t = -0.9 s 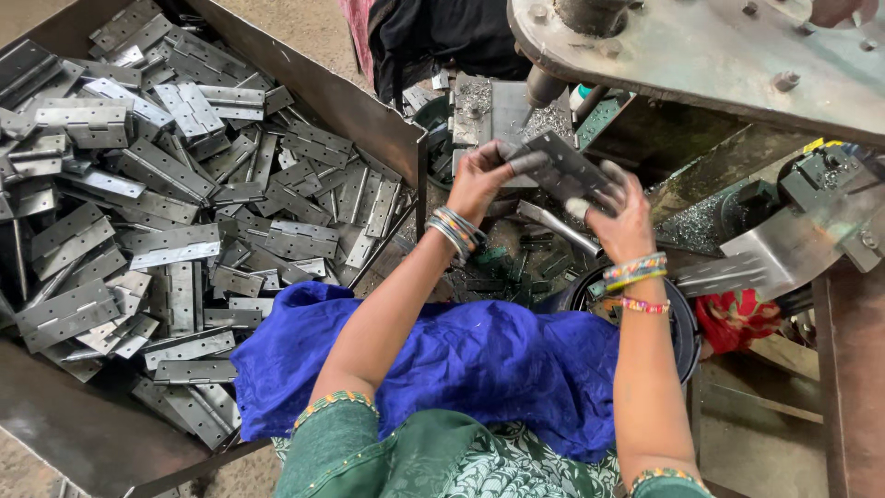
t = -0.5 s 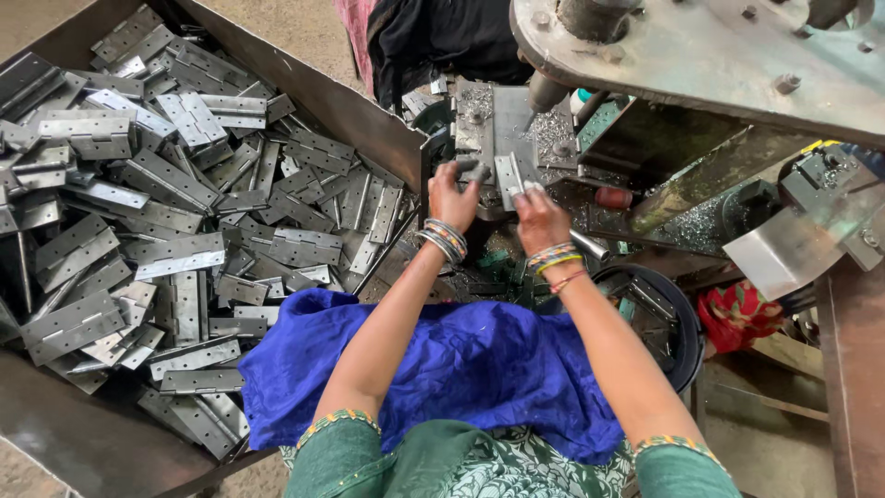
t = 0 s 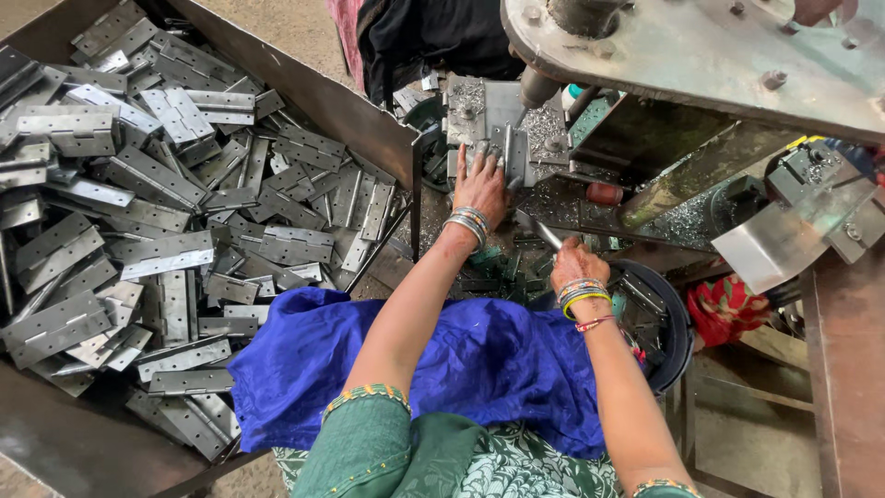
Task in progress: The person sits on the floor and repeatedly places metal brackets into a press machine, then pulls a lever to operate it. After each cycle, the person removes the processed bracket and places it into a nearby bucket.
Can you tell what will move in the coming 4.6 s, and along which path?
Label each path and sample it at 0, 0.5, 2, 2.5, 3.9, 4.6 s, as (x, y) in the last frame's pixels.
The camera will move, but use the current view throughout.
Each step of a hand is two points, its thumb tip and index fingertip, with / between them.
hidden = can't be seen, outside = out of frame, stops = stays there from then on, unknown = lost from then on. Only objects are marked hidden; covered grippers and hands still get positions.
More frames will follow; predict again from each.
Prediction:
steel hinge with holes: (507, 152) (505, 142) (508, 121) (508, 100) stops
steel hinge with holes: (230, 199) (230, 199) (230, 199) (230, 199) (233, 167) (449, 214)
metal press lever: (543, 232) (526, 261) (532, 261) (529, 258) (522, 210) (545, 229)
left hand: (513, 186)/(499, 163) (511, 187)/(501, 160) (516, 168)/(507, 135) (518, 148)/(502, 120) (258, 196)/(259, 190) (425, 210)/(416, 197)
right hand: (568, 257)/(577, 249) (530, 295)/(538, 288) (545, 295)/(549, 289) (538, 285)/(549, 272) (557, 242)/(576, 228) (453, 237)/(460, 214)

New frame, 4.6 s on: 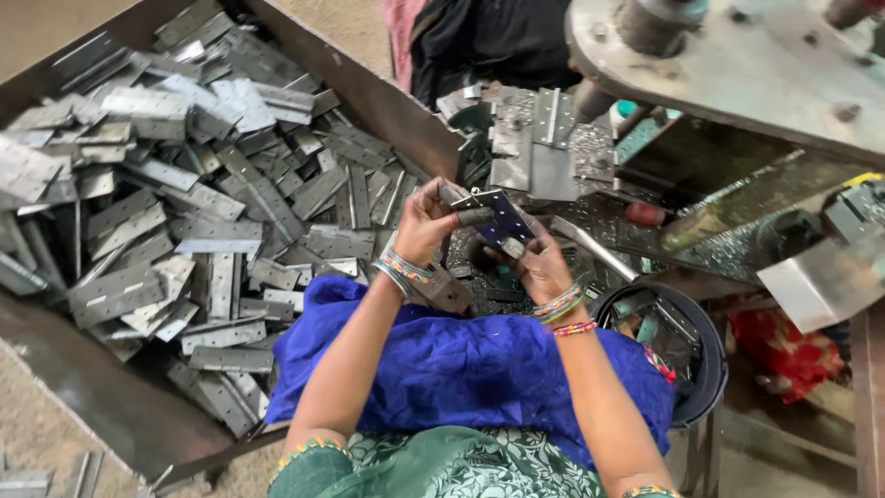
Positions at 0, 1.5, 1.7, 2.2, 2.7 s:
steel hinge with holes: (495, 221) (560, 160) (559, 165) (559, 141) (561, 139)
metal press lever: (588, 245) (560, 272) (561, 277) (561, 274) (582, 257)
left hand: (469, 215)/(461, 202) (558, 202)/(549, 169) (554, 203)/(547, 173) (556, 176)/(547, 154) (560, 179)/(550, 155)
right hand: (493, 244)/(501, 222) (561, 299)/(576, 283) (560, 301)/(570, 288) (572, 301)/(581, 293) (590, 296)/(606, 282)

